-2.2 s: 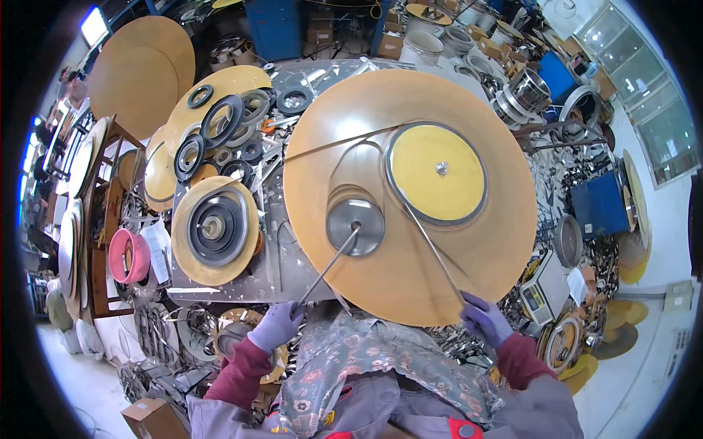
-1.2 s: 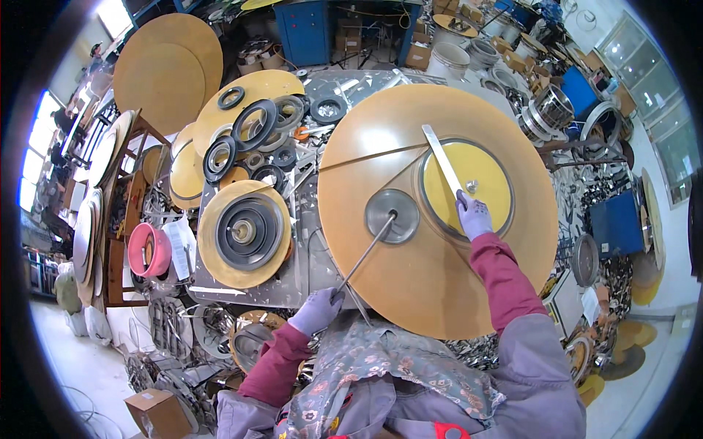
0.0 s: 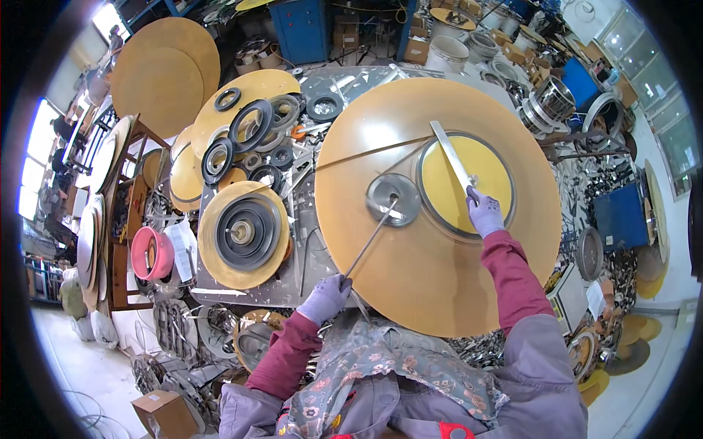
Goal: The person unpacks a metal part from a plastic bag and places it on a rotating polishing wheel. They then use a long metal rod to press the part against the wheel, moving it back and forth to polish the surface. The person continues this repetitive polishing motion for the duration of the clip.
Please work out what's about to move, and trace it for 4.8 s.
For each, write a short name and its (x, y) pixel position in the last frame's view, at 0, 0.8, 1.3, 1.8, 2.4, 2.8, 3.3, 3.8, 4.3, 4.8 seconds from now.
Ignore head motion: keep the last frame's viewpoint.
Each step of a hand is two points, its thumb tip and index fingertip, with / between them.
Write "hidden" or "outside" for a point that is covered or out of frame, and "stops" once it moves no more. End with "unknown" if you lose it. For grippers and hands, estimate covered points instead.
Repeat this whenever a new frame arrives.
thin metal rod: (370, 239) (370, 240) (370, 245) (371, 245) (372, 248) stops
small steel disc with center hole: (393, 200) (394, 200) (395, 204) (395, 204) (396, 207) (400, 213) (400, 214) (399, 213) (400, 215) (396, 211)
left hand: (350, 283)/(344, 286) (350, 282)/(343, 285) (350, 288)/(347, 284) (350, 288)/(347, 286) (353, 291)/(347, 290) stops

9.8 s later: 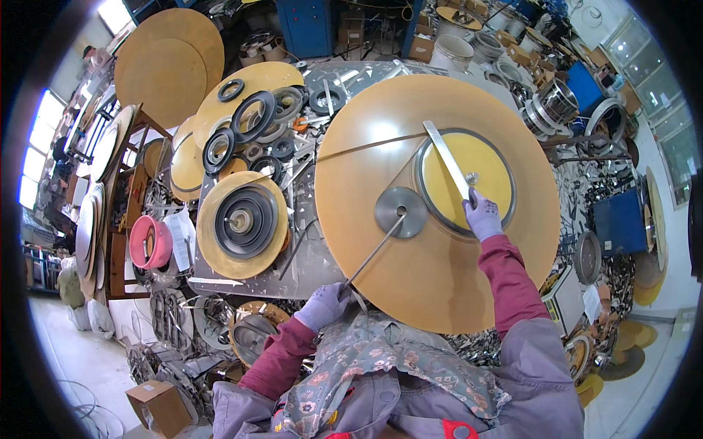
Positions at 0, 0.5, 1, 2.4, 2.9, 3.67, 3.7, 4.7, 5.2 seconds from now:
left hand: (350, 295)/(344, 295) (355, 293)/(356, 282) (359, 289)/(359, 280) (345, 288)/(339, 290) (345, 288)/(338, 289) (344, 289)/(339, 290) stops

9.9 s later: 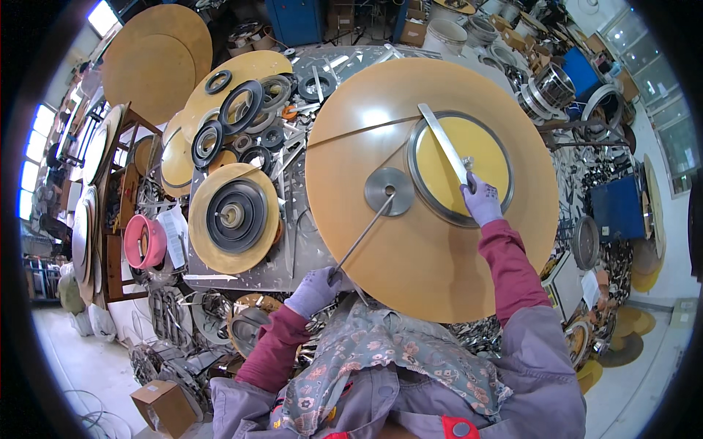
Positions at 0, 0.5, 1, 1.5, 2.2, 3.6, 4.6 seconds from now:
left hand: (340, 278)/(335, 278) (330, 276)/(325, 277) (326, 271)/(322, 277) (332, 271)/(326, 271) (340, 275)/(334, 273) stops

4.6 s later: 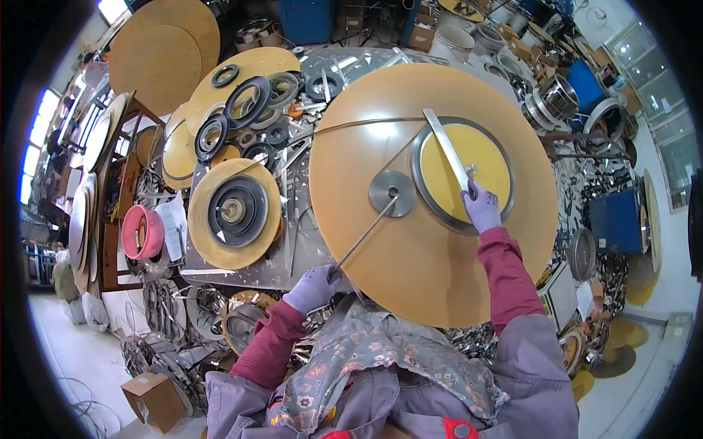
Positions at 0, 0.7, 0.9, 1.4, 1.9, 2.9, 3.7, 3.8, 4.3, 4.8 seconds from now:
thin metal rod: (366, 234) (370, 242) (369, 242) (357, 240) (327, 242) (323, 251) (331, 255) (330, 256) (335, 237) (358, 221)
flat metal bar: (449, 150) (447, 151) (449, 153) (456, 186) (391, 233) (377, 225) (449, 199) (448, 187) (583, 194) (539, 181)
small steel disc with center hole: (392, 193) (398, 203) (398, 203) (385, 198) (349, 200) (346, 208) (354, 213) (353, 212) (359, 192) (382, 178)
left hand: (339, 277)/(336, 278) (343, 285)/(339, 285) (341, 286)/(337, 285) (330, 283)/(326, 284) (308, 291)/(303, 295) (305, 301)/(301, 302) (312, 305)/(307, 306) (311, 306)/(306, 307) (318, 286)/(312, 289) (339, 266)/(334, 270)
right hand: (464, 192)/(470, 184) (464, 195)/(469, 184) (464, 197)/(470, 186) (473, 237)/(478, 225) (425, 294)/(427, 273) (416, 282)/(415, 261) (497, 230)/(486, 223) (493, 200)/(485, 198) (596, 219)/(599, 217) (551, 228)/(551, 218)

